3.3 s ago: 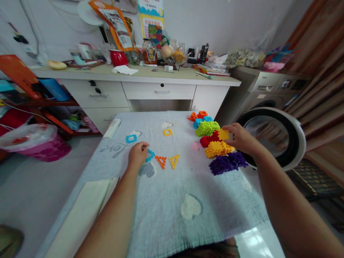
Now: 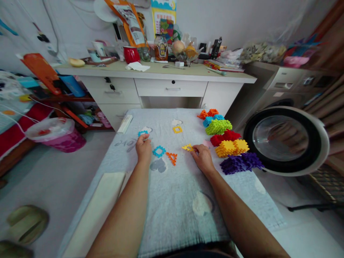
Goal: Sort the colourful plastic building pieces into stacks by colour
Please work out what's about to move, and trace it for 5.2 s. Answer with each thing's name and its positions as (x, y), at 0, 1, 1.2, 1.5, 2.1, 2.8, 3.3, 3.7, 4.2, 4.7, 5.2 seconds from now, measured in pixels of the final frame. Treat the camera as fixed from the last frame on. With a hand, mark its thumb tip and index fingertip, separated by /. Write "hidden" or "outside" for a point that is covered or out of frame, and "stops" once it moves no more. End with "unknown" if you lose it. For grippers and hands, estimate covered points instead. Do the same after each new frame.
yellow triangle piece: (188, 148) (241, 144) hidden hidden hidden hidden hidden hidden hidden hidden hidden
yellow square frame piece: (177, 130) (177, 130) (177, 130) (177, 130) (176, 130) (178, 139) (200, 137) (226, 144) (226, 145) hidden hidden
right hand: (192, 152)/(192, 149) (245, 146)/(244, 144) (249, 141)/(249, 140) (222, 136)/(220, 136) (179, 134)/(174, 128) (177, 144)/(178, 137) (203, 143)/(195, 134) (230, 147)/(219, 138) (231, 148)/(221, 141) (190, 155)/(186, 148) (176, 161)/(174, 157)

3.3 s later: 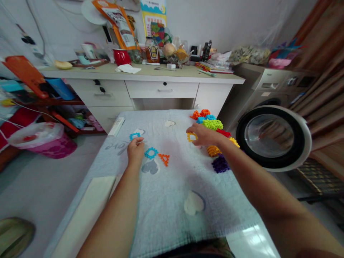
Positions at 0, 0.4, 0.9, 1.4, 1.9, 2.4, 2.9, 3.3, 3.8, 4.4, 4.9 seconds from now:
yellow square frame piece: (191, 137) (217, 143) (217, 144) hidden hidden hidden hidden hidden hidden hidden hidden
orange triangle piece: (164, 159) (164, 159) (164, 159) (164, 159) (166, 158) (183, 128) (206, 107) (206, 111) (205, 112) hidden hidden
left hand: (143, 144)/(143, 139) (143, 144)/(144, 139) (143, 144)/(143, 139) (142, 144)/(141, 139) (142, 144)/(141, 139) (142, 143)/(142, 139) (143, 144)/(143, 139) (143, 144)/(143, 140) (137, 143)/(136, 139) (133, 143)/(133, 140) (133, 143)/(132, 140)
right hand: (194, 143)/(186, 134) (220, 146)/(210, 138) (221, 147)/(212, 141) (181, 156)/(177, 149) (168, 162)/(166, 158) (188, 131)/(182, 125) (209, 111)/(209, 110) (210, 111)/(209, 111) (212, 109)/(210, 108) (164, 135)/(162, 134) (151, 164)/(148, 159)

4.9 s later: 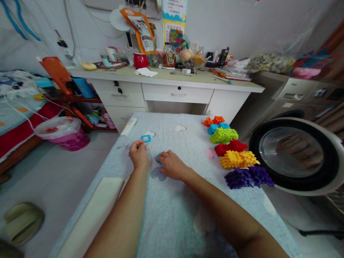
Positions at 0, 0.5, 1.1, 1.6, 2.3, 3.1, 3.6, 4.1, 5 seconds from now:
blue square frame piece: (160, 158) (166, 159) (172, 154) (171, 153) (211, 117) (213, 126) hidden hidden hidden
blue square frame piece: (146, 139) (146, 139) (146, 139) (146, 139) (146, 139) (146, 139) (146, 139) (146, 139) (173, 147)
left hand: (144, 145)/(143, 142) (145, 145)/(144, 142) (145, 145)/(144, 142) (146, 145)/(145, 142) (146, 145)/(145, 142) (146, 145)/(145, 142) (141, 145)/(140, 141) (137, 146)/(133, 141) (141, 146)/(137, 140)
right hand: (160, 170)/(157, 164) (167, 166)/(163, 154) (172, 152)/(172, 153) (174, 157)/(172, 151) (211, 121)/(208, 117) (216, 125)/(211, 121) (178, 145)/(174, 140) (150, 144)/(147, 135) (171, 151)/(174, 144)

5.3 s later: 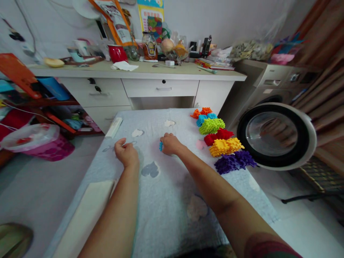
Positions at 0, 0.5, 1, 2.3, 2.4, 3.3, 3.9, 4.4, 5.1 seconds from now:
blue square frame piece: (161, 146) (193, 113) (202, 113) hidden hidden hidden hidden hidden hidden
left hand: (130, 145)/(124, 140) (131, 145)/(126, 140) (131, 145)/(128, 140) (149, 149)/(153, 146) (149, 149)/(153, 146) (151, 149)/(153, 147) (151, 149)/(153, 147) (150, 149)/(153, 148) (204, 176)/(199, 157)
right hand: (163, 149)/(162, 143) (195, 117)/(190, 111) (206, 116)/(201, 111) (171, 161)/(168, 152) (171, 168)/(168, 159) (171, 166)/(170, 159) (175, 167)/(172, 155) (189, 179)/(185, 170) (268, 151)/(260, 146)

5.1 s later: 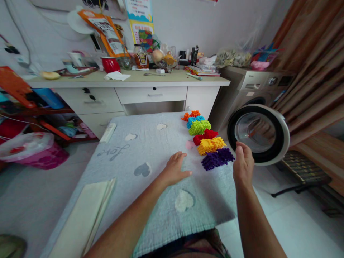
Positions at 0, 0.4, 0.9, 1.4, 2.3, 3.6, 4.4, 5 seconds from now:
stack of purple pieces: (218, 158) (218, 158) (216, 157) (189, 160) (175, 162) (177, 169) (167, 164) (161, 167)
stack of yellow pieces: (211, 145) (212, 144) (211, 144) (187, 145) (167, 144) (170, 146) (156, 142) (154, 144)
stack of red pieces: (205, 136) (205, 136) (205, 136) (205, 136) hidden (171, 149) (160, 150) (161, 138)
left hand: (191, 173)/(188, 156) (217, 186)/(202, 148) (218, 177)/(204, 142) (189, 166)/(180, 143) (166, 166)/(156, 148) (158, 157)/(150, 147) (149, 155)/(143, 147) (153, 152)/(142, 141)
right hand: (240, 147)/(237, 143) (241, 144)/(229, 145) (225, 144)/(219, 141) (192, 148)/(191, 142) unknown

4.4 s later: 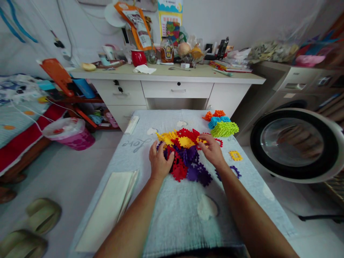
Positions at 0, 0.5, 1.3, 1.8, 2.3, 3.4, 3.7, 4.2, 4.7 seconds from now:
stack of red pieces: (182, 148) (182, 136) (180, 140) stops
stack of lime green pieces: (225, 130) (225, 130) (225, 130) (217, 137) (210, 144) (207, 145) (207, 145) (207, 146) (197, 140)
left hand: (171, 152)/(166, 143) (173, 149)/(163, 136) (164, 141)/(160, 135) (169, 145)/(165, 139) (168, 146)/(166, 141) (167, 146)/(166, 141) (167, 146)/(166, 141) (167, 147)/(167, 141) (171, 147)/(167, 139)
right hand: (199, 143)/(196, 140) (182, 145)/(185, 135) (226, 129)/(227, 129) unknown

